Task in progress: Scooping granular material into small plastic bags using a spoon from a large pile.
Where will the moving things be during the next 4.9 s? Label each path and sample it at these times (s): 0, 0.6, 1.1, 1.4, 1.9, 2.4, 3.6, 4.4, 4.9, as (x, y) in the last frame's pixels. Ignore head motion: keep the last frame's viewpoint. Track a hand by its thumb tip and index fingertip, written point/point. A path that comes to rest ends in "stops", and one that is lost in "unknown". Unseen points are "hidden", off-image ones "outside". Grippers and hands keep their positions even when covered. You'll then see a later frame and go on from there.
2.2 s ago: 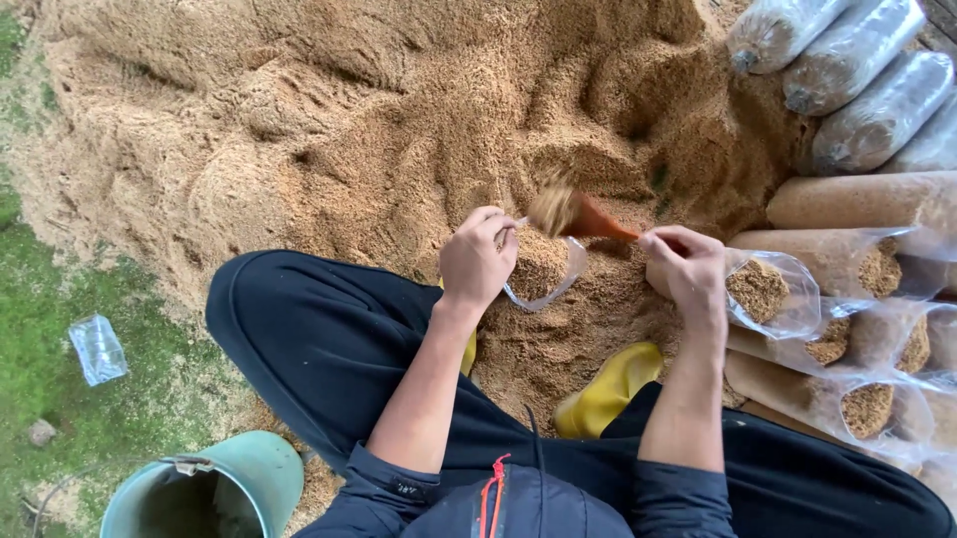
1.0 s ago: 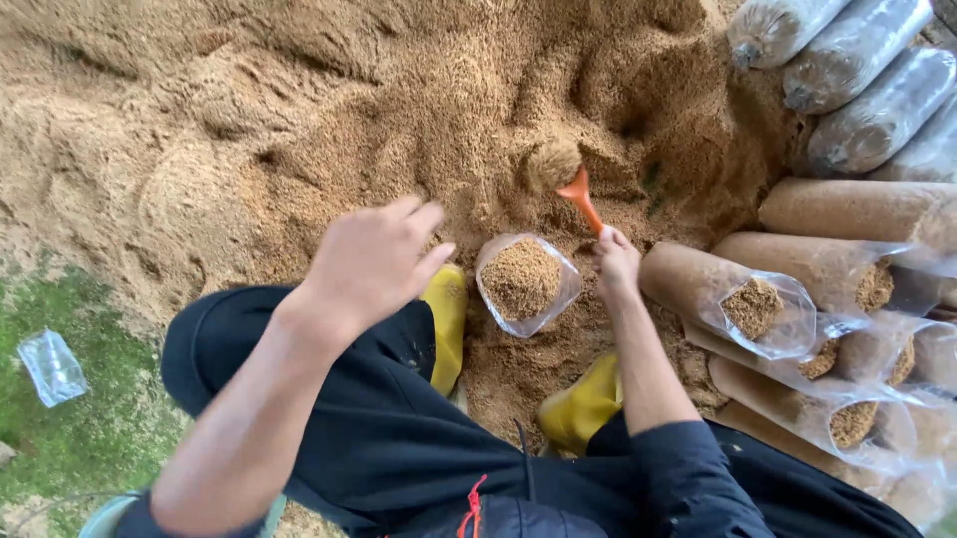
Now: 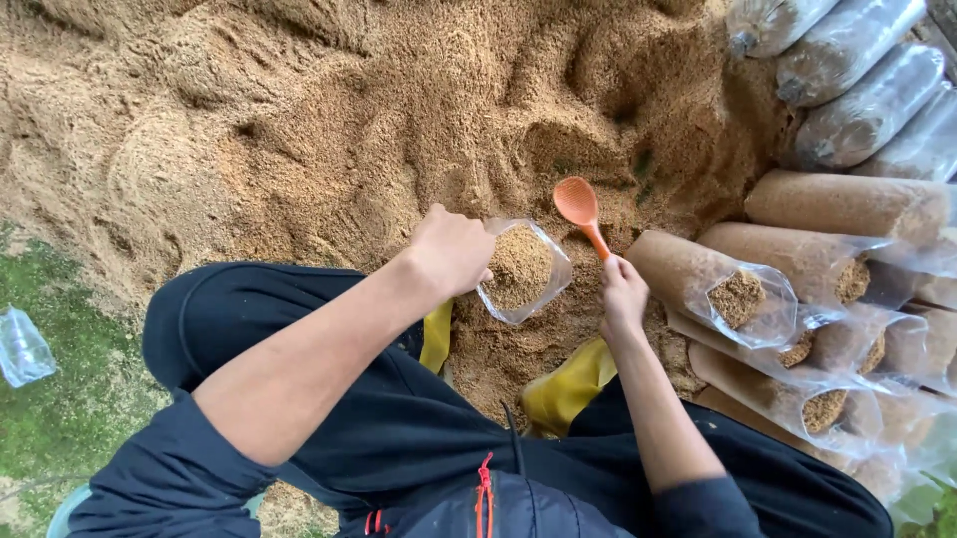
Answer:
orange plastic spoon: (586, 220) (561, 197) (617, 268) (631, 252) (552, 212) (571, 203) (556, 211) (560, 174) (602, 244)
left hand: (482, 279)/(469, 249) (484, 269)/(471, 251) (489, 273)/(471, 254) (488, 275)/(471, 257) (492, 268)/(475, 250) (484, 260)/(469, 247) (486, 257)/(471, 246) (484, 252)/(469, 240) (486, 249)/(469, 236)
right hand: (613, 255)/(604, 255) (584, 232)/(579, 227) (652, 312)/(643, 306) (658, 303)/(653, 293) (568, 246)/(566, 241) (597, 243)/(588, 238) (588, 236)/(582, 236) (596, 209)/(585, 205) (649, 300)/(648, 288)

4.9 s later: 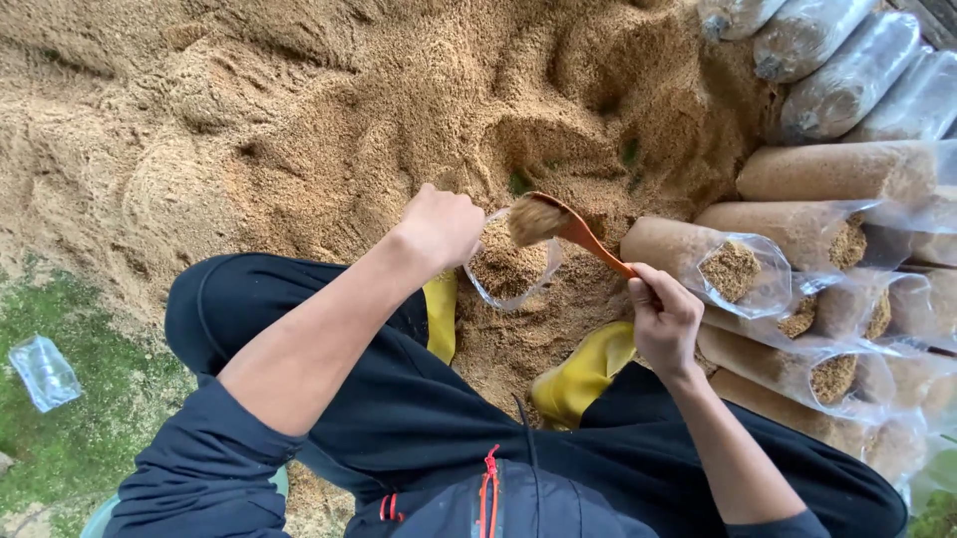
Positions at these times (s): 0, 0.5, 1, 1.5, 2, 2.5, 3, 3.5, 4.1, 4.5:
orange plastic spoon: (576, 230) (564, 207) (516, 155) (580, 217) (582, 194) (533, 159) (556, 167) (588, 188) (516, 148) (525, 159)
open clear plastic bag of sawdust: (511, 260) (508, 256) (512, 251) (518, 249) (518, 248) (514, 239) (514, 240) (511, 246) (513, 237) (509, 237)
left hand: (469, 248)/(453, 238) (482, 252)/(479, 225) (468, 257)/(464, 236) (477, 273)/(461, 253) (484, 276)/(464, 259) (476, 271)/(456, 254) (477, 267)/(461, 255) (477, 272)/(462, 263) (474, 261)/(458, 247) (476, 250)/(459, 234)
right hand: (626, 278)/(624, 266) (592, 236)/(584, 235) (544, 191)/(537, 185) (611, 242)/(609, 240) (611, 229)/(601, 235) (552, 188)/(549, 185) (594, 202)/(580, 195) (627, 223)/(617, 215) (541, 177)/(535, 173) (562, 184)/(554, 180)

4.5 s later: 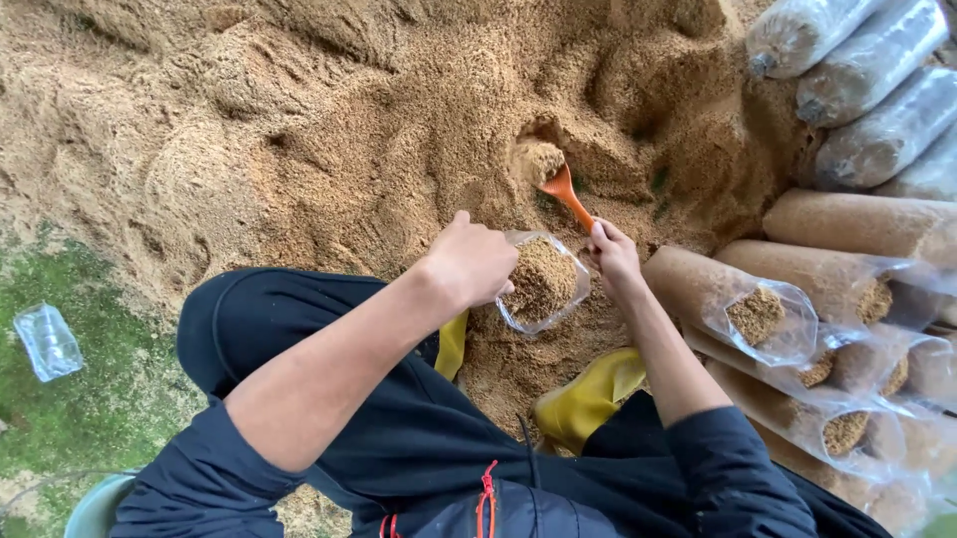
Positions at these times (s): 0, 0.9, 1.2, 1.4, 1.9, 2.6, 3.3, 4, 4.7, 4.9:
orange plastic spoon: (561, 187) (669, 268) (646, 266) (647, 260) (583, 262) (537, 191) (605, 267) (546, 219) (532, 220) (565, 230)
open clear plastic bag of sawdust: (541, 279) (554, 294) (550, 279) (551, 279) (545, 286) (532, 276) (536, 286) (542, 322) (526, 274) (560, 291)
left hand: (505, 290)/(489, 269) (548, 291)/(542, 276) (554, 329)/(543, 311) (536, 331)/(529, 309) (543, 309)/(529, 284) (487, 263)/(470, 257) (494, 248)/(480, 243) (618, 280)/(641, 229) (493, 253)/(482, 256) (531, 268)/(511, 283)
right hand: (596, 219)/(588, 212) (708, 334)/(692, 315) (682, 330)/(669, 312) (679, 328)/(665, 310) (608, 301)/(598, 293) (552, 221)/(548, 213) (649, 307)/(650, 299) (582, 294)/(561, 305) (566, 278)/(558, 293) (617, 292)/(597, 310)

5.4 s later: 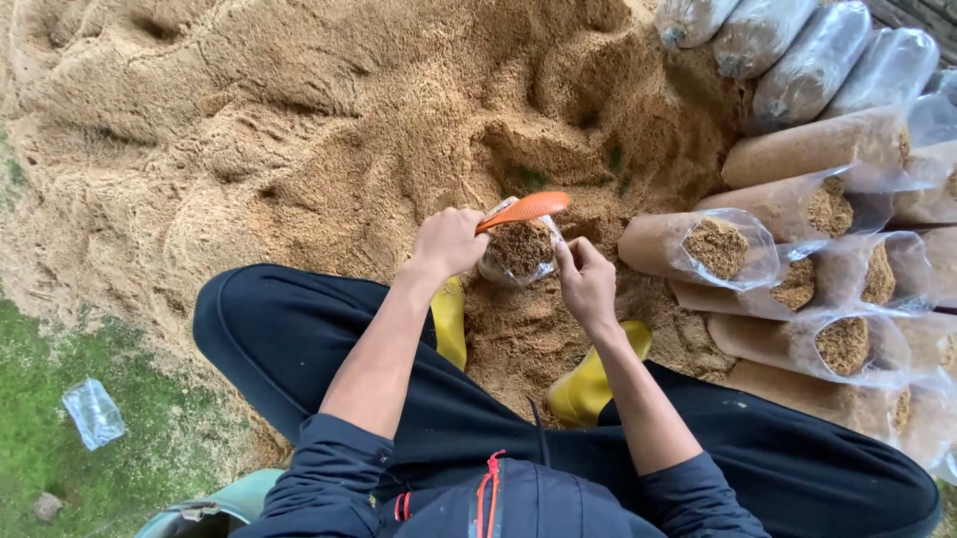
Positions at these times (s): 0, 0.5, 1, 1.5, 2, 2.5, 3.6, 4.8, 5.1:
orange plastic spoon: (508, 214) (512, 211) (509, 199) (514, 210) (504, 215) (488, 208) (502, 214) (699, 100) outside
open clear plastic bag of sawdust: (519, 247) (527, 249) (521, 250) (524, 249) (516, 256) (529, 249) (534, 245) (915, 260) outside
left hand: (484, 240)/(483, 239) (489, 241)/(482, 251) (497, 229)/(487, 246) (499, 229)/(488, 236) (495, 237)/(477, 246) (498, 220)/(479, 238) (498, 223)/(480, 249) (710, 145)/(824, 81) outside
right hand: (555, 247)/(555, 263) (570, 245)/(567, 264) (559, 246)/(559, 267) (555, 247)/(559, 266) (546, 250)/(557, 266) (578, 241)/(583, 274) (579, 241)/(576, 279) outside outside

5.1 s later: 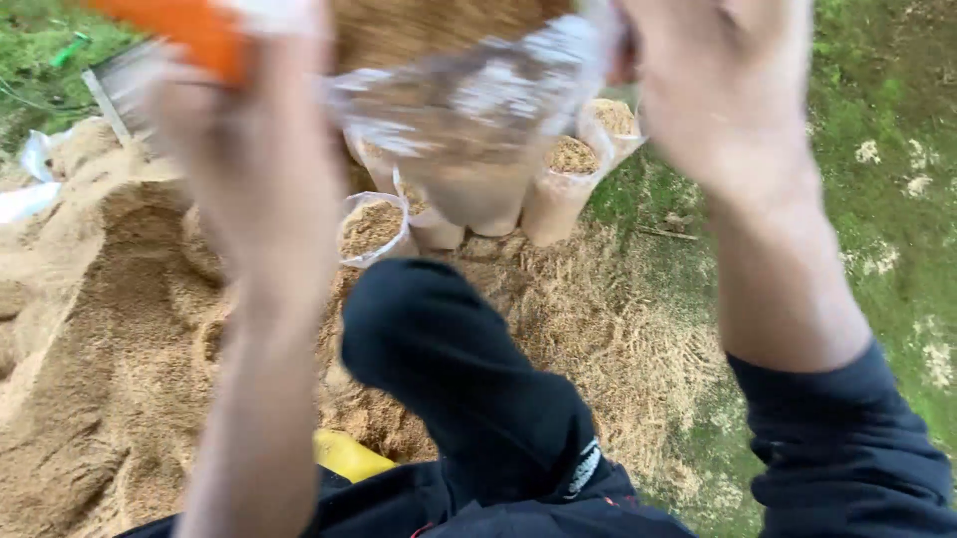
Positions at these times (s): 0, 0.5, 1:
orange plastic spoon: (187, 30) (605, 162) (580, 181)
open clear plastic bag of sawdust: (456, 82) (626, 220) (588, 219)
left hand: (288, 10)/(306, 91) (580, 195)/(574, 210) (551, 198)/(549, 202)
right hand: outside/(588, 8) (681, 218)/(662, 256) (625, 221)/(607, 231)

